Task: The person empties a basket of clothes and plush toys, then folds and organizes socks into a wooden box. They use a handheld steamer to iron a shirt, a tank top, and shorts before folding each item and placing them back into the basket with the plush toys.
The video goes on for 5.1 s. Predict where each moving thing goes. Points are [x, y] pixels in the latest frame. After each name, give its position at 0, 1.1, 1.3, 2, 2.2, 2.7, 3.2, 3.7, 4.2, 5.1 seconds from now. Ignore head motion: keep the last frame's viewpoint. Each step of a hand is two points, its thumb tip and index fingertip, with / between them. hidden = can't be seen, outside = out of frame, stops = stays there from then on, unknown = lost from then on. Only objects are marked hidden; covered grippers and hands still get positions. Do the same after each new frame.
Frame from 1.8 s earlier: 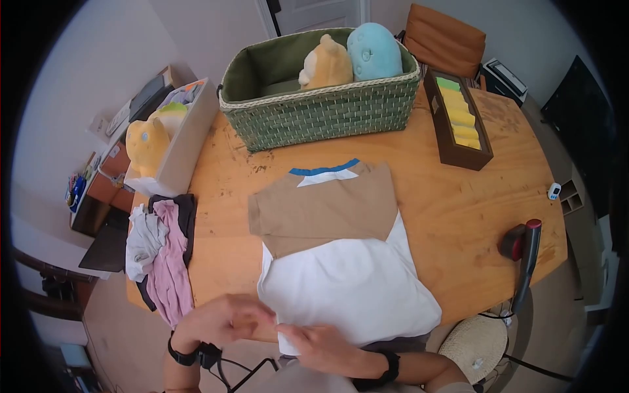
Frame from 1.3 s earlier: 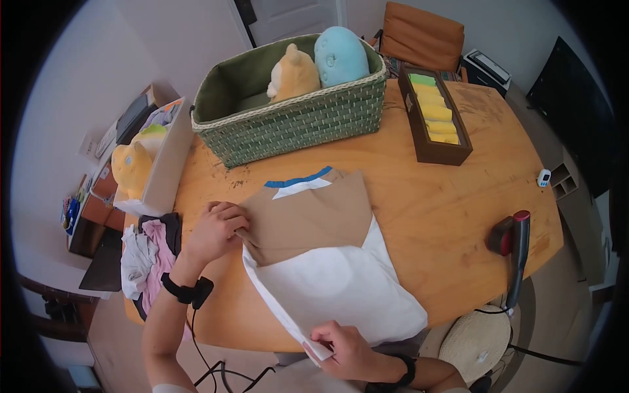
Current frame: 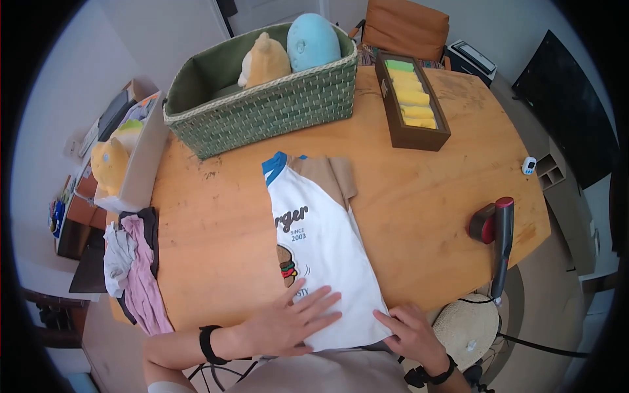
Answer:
white and brown T-shirt: [322, 251] [326, 253] [324, 250] [322, 287] [321, 279] [324, 270] [321, 291] [323, 274] [314, 298] [318, 298]
left hand: [316, 346]/[339, 311] [329, 245]/[343, 209] [317, 330]/[346, 302] [292, 367]/[292, 360] [285, 334]/[283, 331] [298, 344]/[303, 321] [282, 311]/[286, 306] [301, 311]/[313, 277] [279, 286]/[288, 269] [310, 311]/[311, 275]
right hand: [386, 335]/[376, 315] [369, 327]/[374, 315] [367, 323]/[371, 313] [370, 349]/[375, 339] [366, 314]/[365, 300] [363, 329]/[346, 305] [364, 302]/[363, 281] [350, 307]/[335, 273] [347, 280]/[352, 250] [328, 305]/[322, 288]

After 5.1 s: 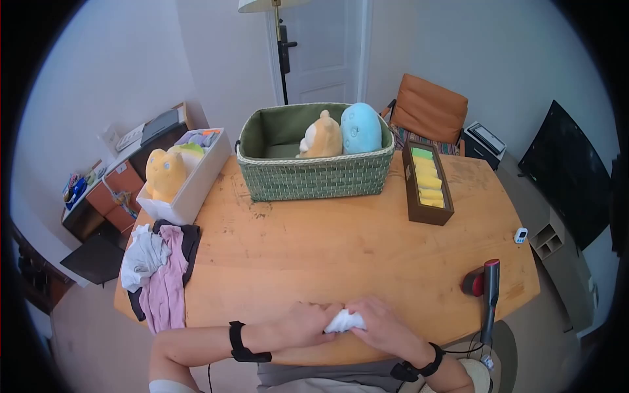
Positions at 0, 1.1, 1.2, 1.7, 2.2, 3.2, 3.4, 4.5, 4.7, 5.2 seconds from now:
white and brown T-shirt: [344, 321] [282, 150] [279, 151] [269, 155] [279, 151] [279, 151] hidden hidden hidden hidden
green woven basket: [314, 160] [314, 160] [314, 160] [314, 160] [318, 158] [301, 194] [312, 183] [317, 174] stops
pink tank top: [165, 285] [165, 285] [165, 285] [165, 285] [165, 285] [165, 285] [165, 285] [155, 281] [175, 293] [206, 302]
dark grey shorts: [191, 244] [191, 244] [191, 244] [191, 244] [191, 244] [191, 244] [191, 244] [191, 244] [174, 225] [213, 253]
left hand: [334, 333]/[339, 305] [295, 163]/[286, 164] [290, 163]/[278, 163] [271, 172]/[264, 171] [269, 164]/[259, 160] [321, 249]/[312, 234] [347, 219]/[338, 201] [180, 262]/[175, 256] [164, 236]/[158, 240] [204, 267]/[195, 270]
right hand: [351, 328]/[351, 312] [360, 284]/[372, 266] [359, 285]/[369, 268] [360, 285]/[369, 272] [355, 288]/[360, 285] [366, 284]/[373, 273] [365, 281]/[370, 275] [351, 296]/[356, 293] stops

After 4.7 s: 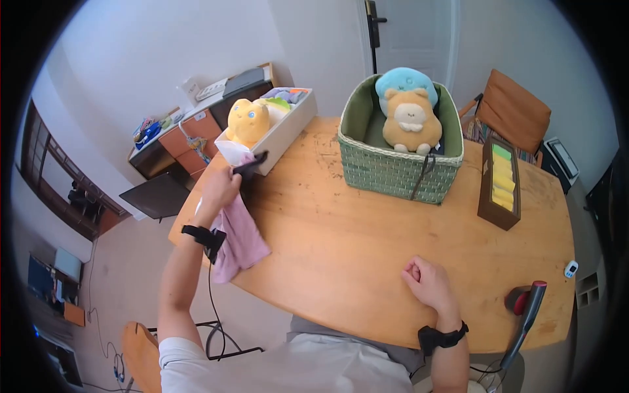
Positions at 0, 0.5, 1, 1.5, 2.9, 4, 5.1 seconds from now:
pink tank top: [236, 231] [268, 243] [347, 238] [409, 222] [372, 278] [379, 273] [382, 263]
dark grey shorts: [251, 169] [251, 211] stops
left hand: [238, 178]/[231, 181] [271, 213]/[262, 215] [330, 280]/[325, 290] [353, 149]/[366, 163] [294, 229]/[299, 212] [328, 245]/[332, 213] [327, 225]/[333, 204]
right hand: [406, 275]/[411, 273] [407, 274]/[412, 272] [398, 257]/[411, 238] [459, 190]/[437, 190] [444, 303]/[452, 282] [450, 250]/[452, 240] [533, 283]/[540, 282]

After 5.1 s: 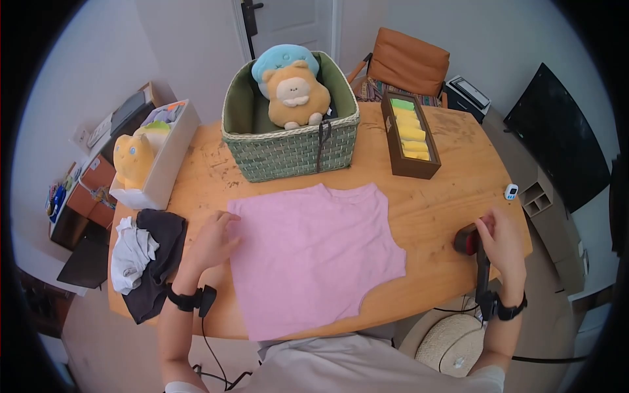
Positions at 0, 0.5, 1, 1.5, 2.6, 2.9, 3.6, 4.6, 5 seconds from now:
grey and red handheld steamer: [476, 248] [481, 247] [460, 242] [409, 256] [396, 246] [403, 248] [382, 256] [258, 315] [269, 314]
left hand: [238, 241]/[237, 217] [290, 293]/[299, 257] [299, 331]/[301, 324] [346, 231]/[352, 200] [307, 311]/[302, 272] [270, 324]/[259, 282] [254, 335]/[254, 329] [231, 319]/[234, 292] [241, 319]/[234, 292]
right hand: [478, 225]/[486, 222] [474, 267]/[481, 258] [443, 275]/[441, 262] [394, 286]/[397, 276] [383, 279]/[390, 268] [390, 279]/[397, 267] [390, 289]/[392, 267] [278, 326]/[282, 308] [293, 325]/[294, 307]

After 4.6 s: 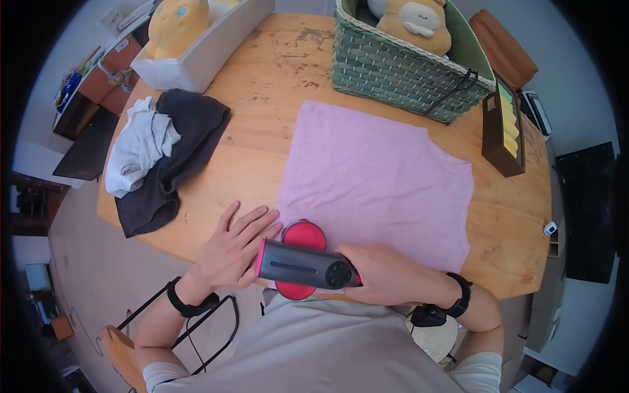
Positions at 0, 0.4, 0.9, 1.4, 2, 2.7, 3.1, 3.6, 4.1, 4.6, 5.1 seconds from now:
green woven basket: [408, 57] [408, 57] [408, 57] [408, 57] [408, 57] [417, 46] stops
grey and red handheld steamer: [305, 265] [322, 267] [390, 265] [445, 248] [476, 250] [521, 140] [518, 143] [515, 153] [494, 155] [505, 188] [486, 213]
left hand: [263, 261]/[277, 225] [276, 264]/[277, 225] [279, 267]/[276, 226] [280, 265]/[274, 228] [288, 260]/[279, 224] [409, 58]/[396, 44] [390, 113]/[392, 102] [331, 112]/[320, 108] [333, 97]/[324, 93] [387, 234]/[386, 228] [420, 281]/[438, 257]
right hand: [336, 290]/[344, 265] [355, 292]/[359, 268] [423, 289]/[422, 269] [465, 279]/[462, 260] [488, 281]/[491, 264] [508, 157]/[512, 139] [505, 165]/[507, 149] [506, 179]/[504, 157] [485, 187]/[483, 165] [492, 223]/[496, 211] [478, 238]/[480, 229]

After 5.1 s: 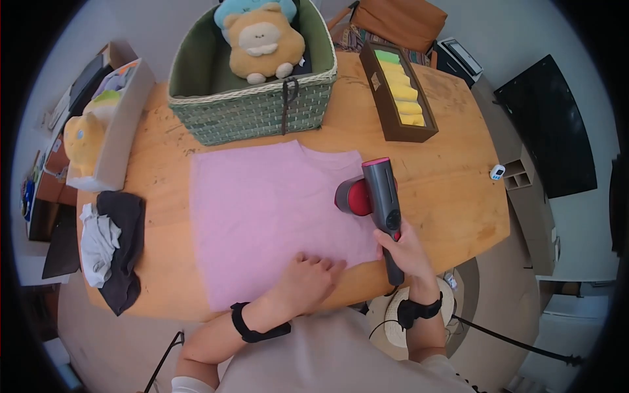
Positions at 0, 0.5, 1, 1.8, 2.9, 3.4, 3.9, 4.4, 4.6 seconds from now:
grey and red handheld steamer: [377, 204] [401, 201] [372, 228] [354, 181] [356, 196] [324, 215] [319, 198] [312, 166] [317, 165]
left hand: [331, 287]/[342, 261] [340, 270]/[353, 247] [335, 279]/[348, 264] [337, 277]/[343, 266] [322, 293]/[326, 285] [292, 300]/[300, 292] [290, 292]/[298, 285] stops
right hand: [374, 232]/[378, 221] [390, 235]/[395, 224] [365, 266]/[373, 246] [349, 207]/[356, 198] [351, 231]/[355, 216] [325, 259]/[328, 239] [317, 238]/[321, 221] [306, 197]/[313, 186] [314, 197]/[316, 183]

